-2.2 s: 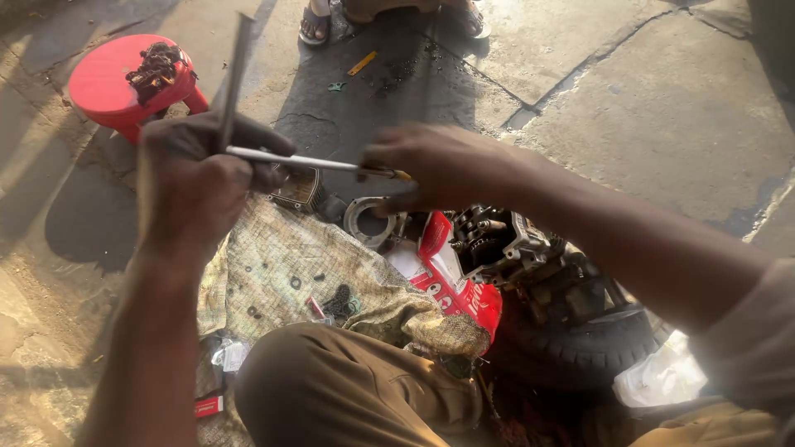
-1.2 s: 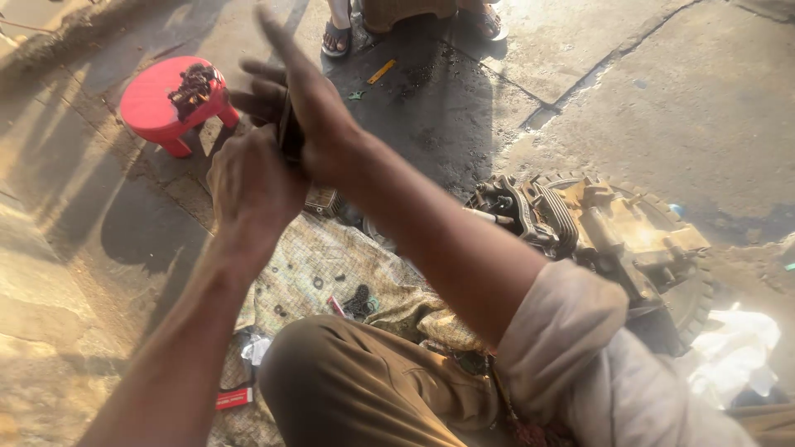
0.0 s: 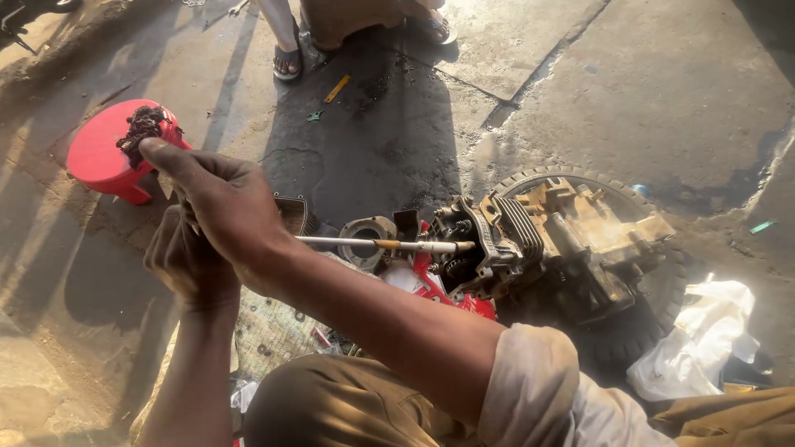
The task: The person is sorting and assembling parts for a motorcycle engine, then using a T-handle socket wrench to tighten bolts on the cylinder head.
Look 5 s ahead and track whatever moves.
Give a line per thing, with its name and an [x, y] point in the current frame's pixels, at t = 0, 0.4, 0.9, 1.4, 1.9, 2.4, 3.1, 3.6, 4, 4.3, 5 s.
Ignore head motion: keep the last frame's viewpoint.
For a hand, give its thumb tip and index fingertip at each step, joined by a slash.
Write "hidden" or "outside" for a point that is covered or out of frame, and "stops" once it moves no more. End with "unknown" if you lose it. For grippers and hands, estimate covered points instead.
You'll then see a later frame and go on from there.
T-handle socket wrench: [342, 241] [372, 261] [347, 253] [331, 254] [310, 218] [329, 223] [365, 266] [234, 252] [358, 271] [246, 277] [347, 258]
left hand: [250, 254]/[236, 252] [213, 266]/[209, 247] [209, 210]/[195, 211] [198, 214]/[197, 221] [194, 244]/[220, 211] [241, 223]/[261, 213] [253, 263]/[250, 271] [237, 246]/[240, 257] [247, 243]/[244, 253] [279, 291]/[287, 270] [223, 230]/[213, 242]
right hand: [158, 142]/[155, 177] [156, 138]/[169, 193] [167, 141]/[181, 175] [151, 176]/[154, 201] [377, 220]/[379, 216] [376, 244]/[387, 236] [228, 277]/[231, 294] [209, 178]/[195, 191] [207, 223]/[229, 251] [222, 185]/[212, 218] [179, 186]/[202, 206]

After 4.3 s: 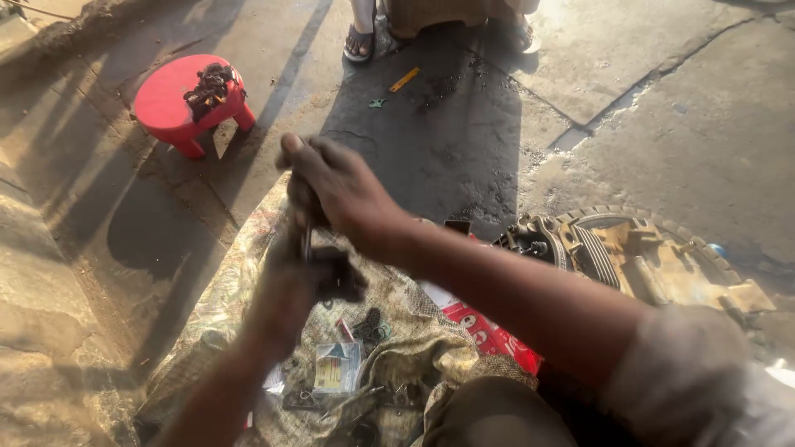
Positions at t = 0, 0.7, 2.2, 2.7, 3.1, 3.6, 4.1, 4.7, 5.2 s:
T-handle socket wrench: [307, 238] [396, 236] [417, 236] [420, 244] [365, 206] [382, 201] [376, 200] [321, 135] [299, 152]
left hand: [333, 256]/[341, 239] [287, 195]/[277, 205] [302, 206]/[296, 220] [306, 209]/[292, 207] [278, 224]/[288, 199] [284, 211]/[286, 194] [277, 205]/[280, 187] [328, 119]/[328, 130] [293, 159]/[285, 163]
right hand: [299, 149]/[285, 180] [255, 149]/[272, 170] [268, 161]/[280, 185] [270, 184]/[279, 183] [412, 219]/[410, 211] [437, 203]/[422, 185] [430, 211]/[414, 191] [329, 94]/[332, 99] [277, 232]/[329, 250]

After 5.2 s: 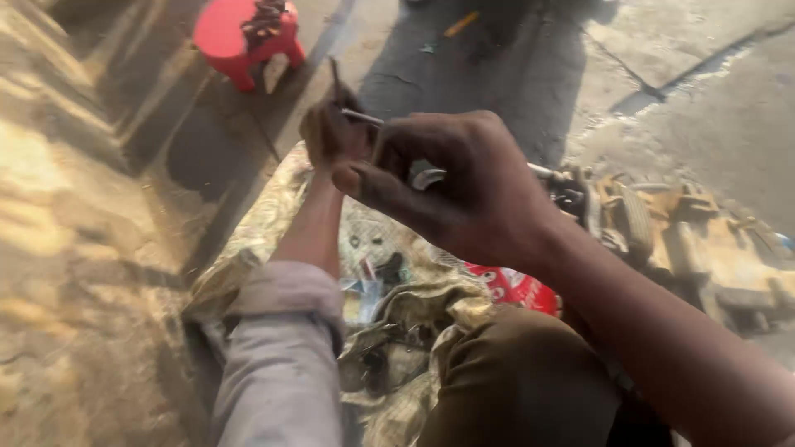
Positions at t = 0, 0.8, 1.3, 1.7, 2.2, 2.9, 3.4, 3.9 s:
T-handle socket wrench: [370, 119] [495, 188] [476, 191] [439, 170] [457, 169] [374, 133] [392, 151] [478, 189]
left hand: [364, 125]/[356, 128] [385, 141]/[392, 146] [380, 123]/[369, 109] [348, 168]/[369, 150] [377, 145]/[404, 135] [380, 139]/[391, 138] [391, 150]/[399, 151] [387, 109]/[376, 116]
right hand: [359, 190]/[402, 215] [366, 59]/[349, 83] [348, 96]/[354, 104] [489, 193]/[487, 181] [538, 206]/[531, 198] [362, 98]/[368, 81] [387, 47]/[371, 79] [363, 82]/[374, 110]

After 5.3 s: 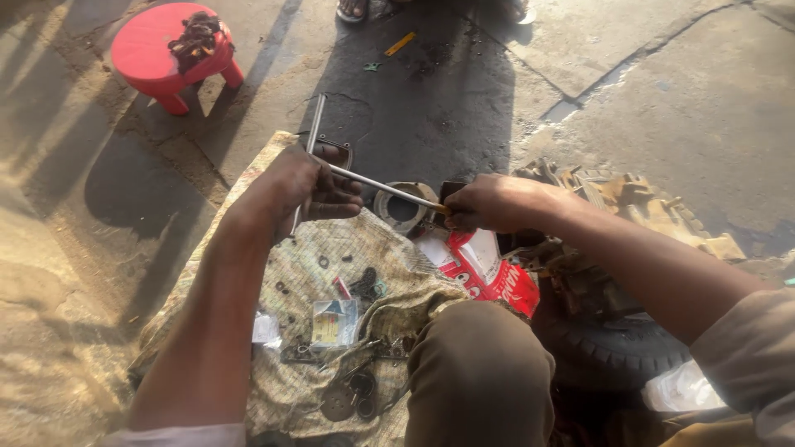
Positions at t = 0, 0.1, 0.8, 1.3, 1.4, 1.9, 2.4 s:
T-handle socket wrench: [404, 195] [408, 199] [373, 205] [359, 206] [355, 208] [357, 348] [402, 439]
left hand: [328, 181]/[341, 158] [334, 180]/[346, 161] [343, 184]/[339, 185] [335, 181]/[336, 175] [331, 181]/[337, 165] [278, 385]/[292, 376] outside
right hand: [449, 223]/[449, 217] [455, 229]/[452, 222] [355, 104]/[351, 131] [327, 141]/[343, 154] [321, 155]/[343, 160] [530, 284]/[504, 233] [579, 271]/[570, 228]

